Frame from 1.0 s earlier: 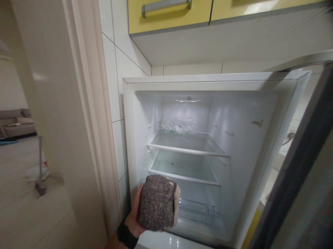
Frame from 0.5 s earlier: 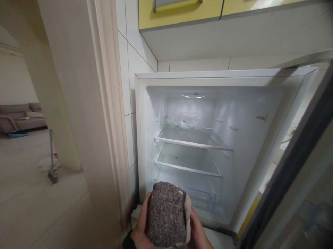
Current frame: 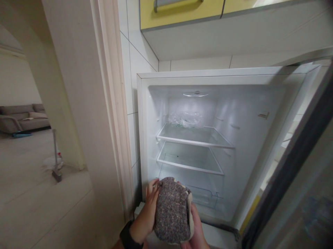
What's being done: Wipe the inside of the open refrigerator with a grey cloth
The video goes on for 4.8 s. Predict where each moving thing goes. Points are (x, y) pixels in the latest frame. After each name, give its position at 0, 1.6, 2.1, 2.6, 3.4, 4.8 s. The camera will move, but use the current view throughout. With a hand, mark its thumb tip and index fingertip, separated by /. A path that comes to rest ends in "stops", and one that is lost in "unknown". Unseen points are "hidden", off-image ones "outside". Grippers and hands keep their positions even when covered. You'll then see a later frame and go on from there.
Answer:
grey and cream cleaning cloth: (173, 210) (168, 129) (168, 130) (166, 144) (216, 149) (206, 139)
left hand: (162, 188)/(164, 182) (146, 147)/(138, 141) stops
right hand: (187, 198)/(173, 195) (166, 131)/(167, 129) (167, 130)/(169, 128) (166, 139)/(167, 139) (225, 149)/(218, 142) (211, 139)/(208, 138)

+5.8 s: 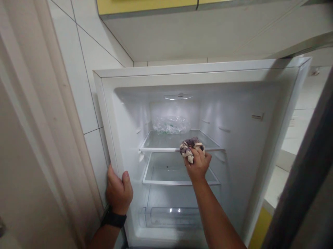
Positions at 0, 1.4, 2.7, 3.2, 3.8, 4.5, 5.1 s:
grey and cream cleaning cloth: (191, 149) (166, 176) (152, 153) (167, 162) (189, 166) (187, 189) (172, 140)
right hand: (185, 153)/(189, 148) (165, 186)/(163, 177) (151, 154)/(152, 149) (167, 166)/(169, 160) (187, 169)/(190, 166) (183, 185)/(182, 181) (172, 144)/(174, 139)

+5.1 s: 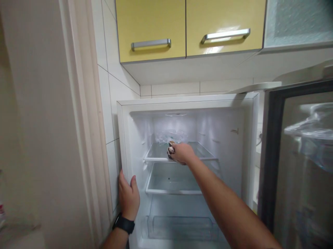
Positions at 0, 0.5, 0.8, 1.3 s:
grey and cream cleaning cloth: (172, 150) (148, 149) (178, 146) (192, 142)
right hand: (172, 154)/(173, 150) (146, 154)/(148, 148) (176, 150)/(179, 147) (189, 144)/(193, 141)

